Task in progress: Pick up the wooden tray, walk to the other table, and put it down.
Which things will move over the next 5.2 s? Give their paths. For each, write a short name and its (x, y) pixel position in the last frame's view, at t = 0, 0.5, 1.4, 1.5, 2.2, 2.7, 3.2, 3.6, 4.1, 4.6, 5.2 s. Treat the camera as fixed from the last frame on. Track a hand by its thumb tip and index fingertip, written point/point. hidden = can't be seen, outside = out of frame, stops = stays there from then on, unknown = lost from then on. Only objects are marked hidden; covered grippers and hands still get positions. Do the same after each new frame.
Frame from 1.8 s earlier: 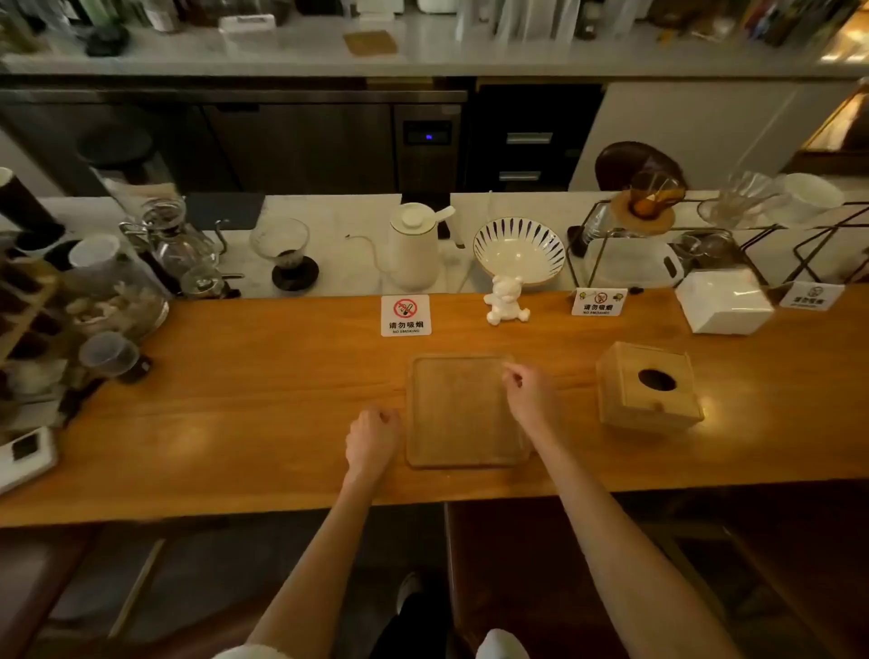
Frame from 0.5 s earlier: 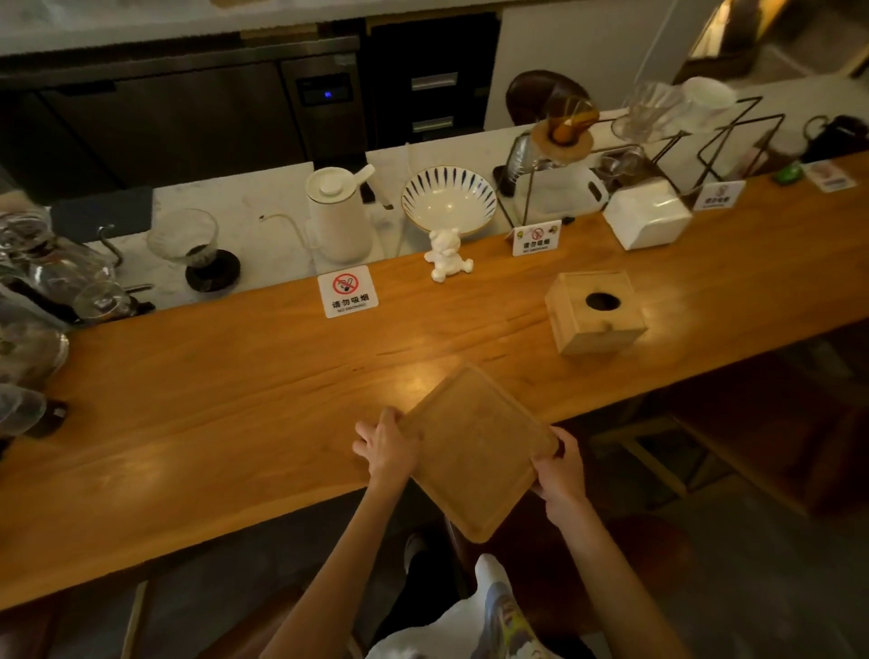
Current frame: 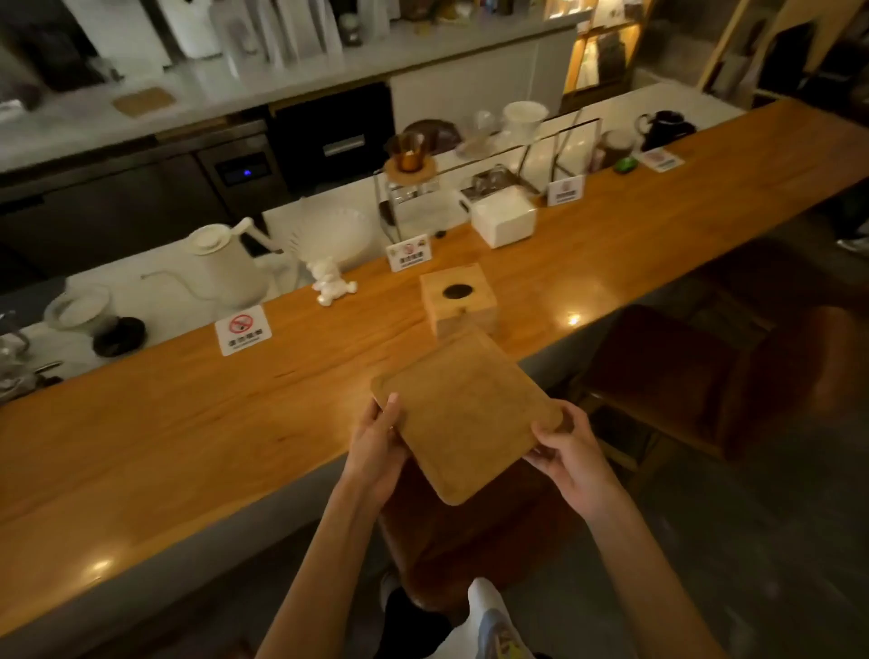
square wooden tray: (464, 412) (841, 477) outside outside outside outside outside outside outside (681, 21) (687, 55)
left hand: (399, 394)/(397, 385) (782, 428)/(725, 402) outside outside outside outside outside outside/(832, 6) outside/(739, 3) (706, 8)/(709, 20) (713, 44)/(724, 56)
right hand: (531, 427)/(542, 403) outside outside outside outside outside outside outside/(830, 0) outside (656, 15)/(642, 26) (674, 54)/(670, 69)

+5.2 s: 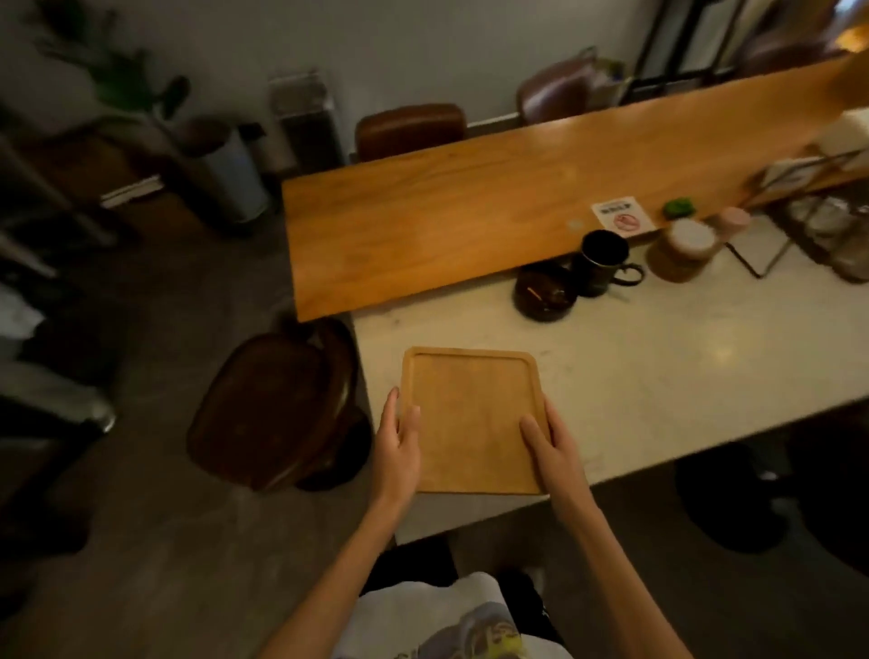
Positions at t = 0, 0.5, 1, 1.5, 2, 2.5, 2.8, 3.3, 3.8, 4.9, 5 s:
square wooden tray: (474, 420) (419, 399) (411, 367) (415, 358) (412, 354) (409, 345) stops
left hand: (415, 407)/(395, 385) (363, 421)/(348, 396) (367, 396)/(348, 371) (379, 386)/(355, 361) (411, 411)/(377, 364) (408, 400)/(374, 355) (398, 392)/(372, 350) (374, 379)/(354, 346) (371, 379)/(352, 343) (398, 398)/(370, 360) (399, 401)/(371, 361)
right hand: (523, 415)/(535, 389) (471, 384)/(472, 360) (459, 363)/(464, 342) (461, 359)/(468, 337) (450, 389)/(454, 351) (445, 372)/(449, 341) (444, 368)/(447, 337) (444, 365)/(446, 334) (443, 361)/(447, 329) (452, 378)/(457, 337) (452, 379)/(459, 339)

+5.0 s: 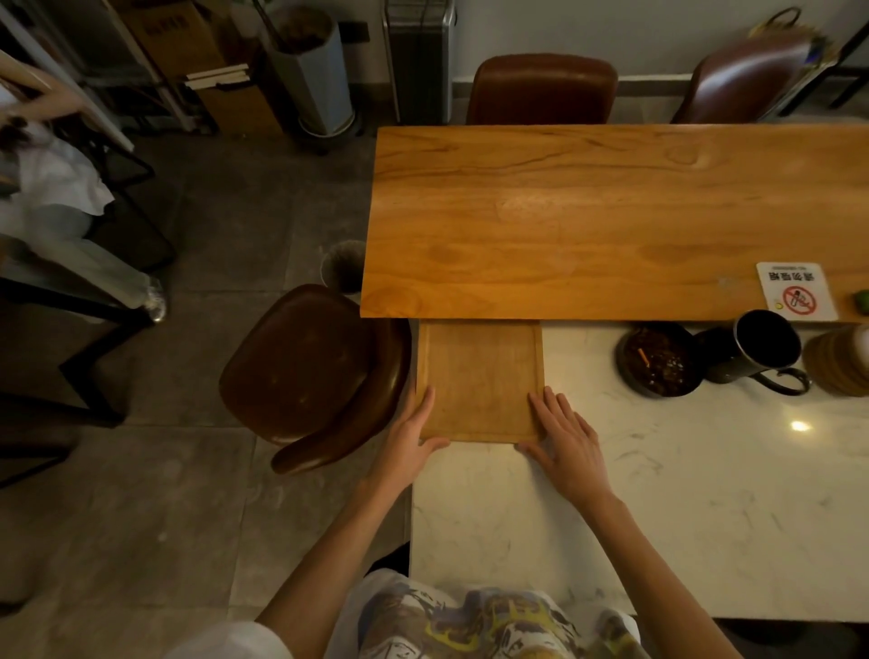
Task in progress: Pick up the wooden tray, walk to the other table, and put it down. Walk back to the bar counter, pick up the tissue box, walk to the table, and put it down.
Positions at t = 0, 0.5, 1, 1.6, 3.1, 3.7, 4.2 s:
left hand: (449, 440)/(429, 382) (448, 452)/(431, 396) (443, 447)/(430, 392) (445, 443)/(430, 388) (447, 452)/(435, 398) (362, 516)/(377, 509) (187, 591)/(199, 587)
right hand: (518, 439)/(538, 390) (521, 452)/(539, 404) (522, 447)/(538, 400) (523, 441)/(537, 399) (519, 455)/(530, 412) (507, 543)/(495, 536) (252, 622)/(253, 596)

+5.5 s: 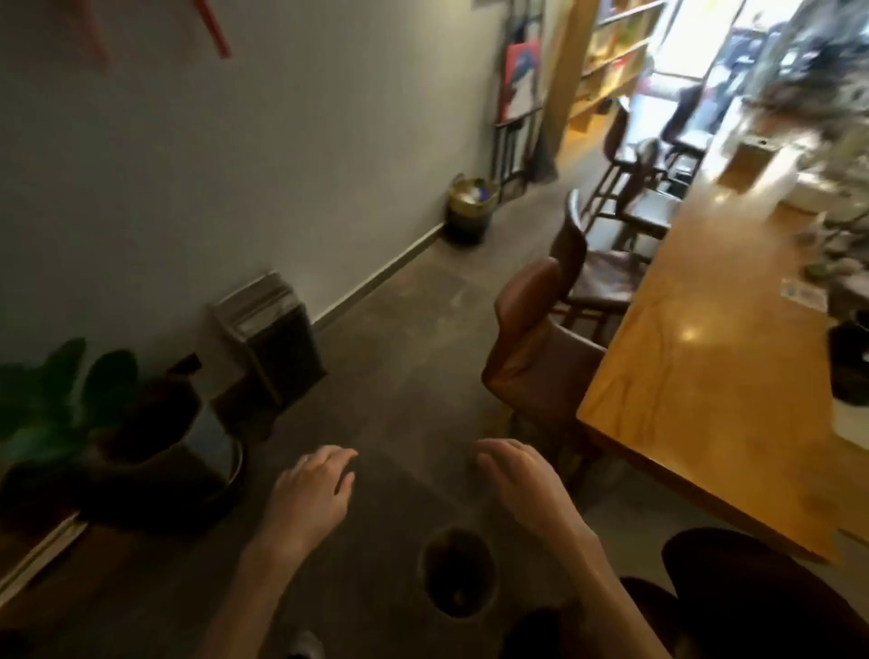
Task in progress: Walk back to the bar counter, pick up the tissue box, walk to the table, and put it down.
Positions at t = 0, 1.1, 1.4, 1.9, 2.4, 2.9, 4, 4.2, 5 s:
wooden tissue box: (754, 154) (754, 154) (754, 154) (754, 154) (754, 154) (755, 153) (703, 95) (682, 89) (578, 109)
left hand: (352, 466)/(357, 439) (498, 121)/(503, 123) (554, 97)/(562, 96) (648, 85)/(654, 86) (732, 100)/(739, 105) (757, 135)/(752, 148) (712, 85)/(716, 91) (696, 73)/(700, 85) (590, 95)/(595, 113)
right hand: (482, 460)/(476, 439) (537, 140)/(537, 147) (603, 114)/(604, 125) (677, 101)/(679, 110) (735, 107)/(745, 118) (771, 145)/(770, 167) (715, 86)/(715, 99) (686, 84)/(687, 95) (562, 93)/(567, 108)

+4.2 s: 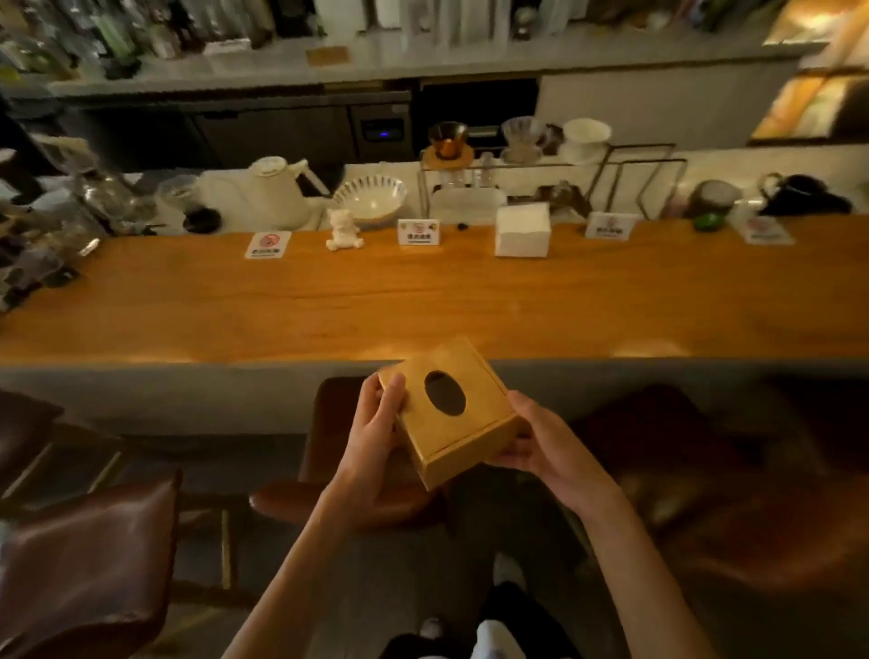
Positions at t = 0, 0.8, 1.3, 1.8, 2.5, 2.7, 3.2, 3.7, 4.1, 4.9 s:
wooden tissue box: (449, 410) outside outside outside outside outside outside outside outside outside
left hand: (402, 381)/(405, 371) outside outside outside outside outside outside outside outside outside
right hand: (508, 391)/(485, 391) outside outside outside outside outside outside outside outside outside

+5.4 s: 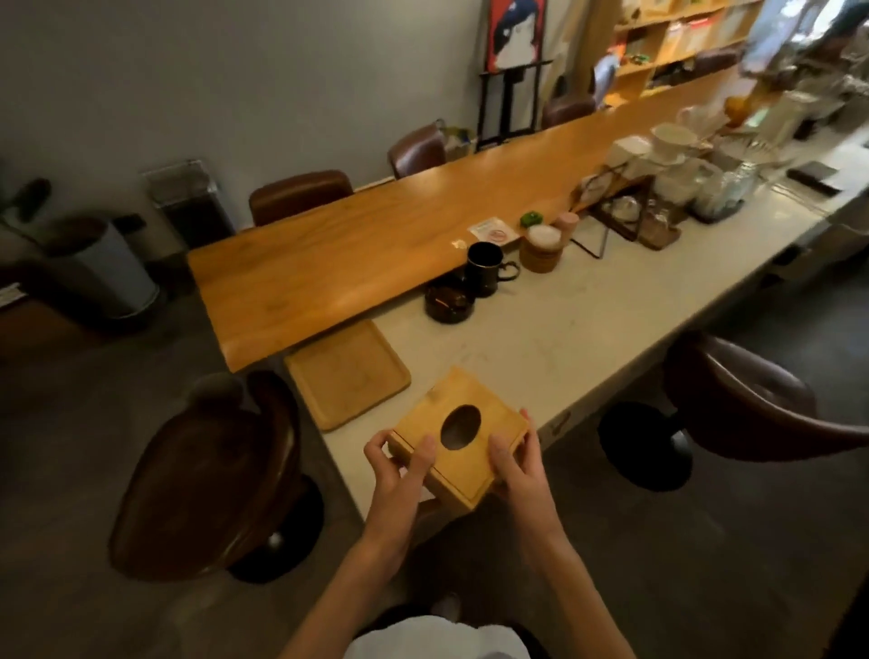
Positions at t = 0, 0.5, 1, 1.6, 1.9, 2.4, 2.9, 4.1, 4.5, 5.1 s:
wooden tissue box: (459, 436) (450, 386) (411, 432) (380, 466) (381, 469) (384, 472) (386, 477) (371, 448) (372, 452) (377, 459)
left hand: (431, 440)/(406, 428) (432, 384)/(410, 380) (405, 444)/(365, 448) (364, 470)/(340, 468) (365, 473)/(340, 470) (370, 478)/(343, 472) (370, 487)/(346, 477) (350, 458)/(332, 444) (350, 465)/(332, 454) (353, 478)/(337, 463)
right hand: (489, 435)/(520, 405) (472, 348)/(455, 348) (432, 405)/(416, 383) (401, 456)/(398, 425) (399, 459)/(397, 427) (402, 462)/(400, 441) (406, 463)/(404, 444) (389, 431)/(386, 416) (392, 435)/(387, 420) (399, 444)/(395, 427)

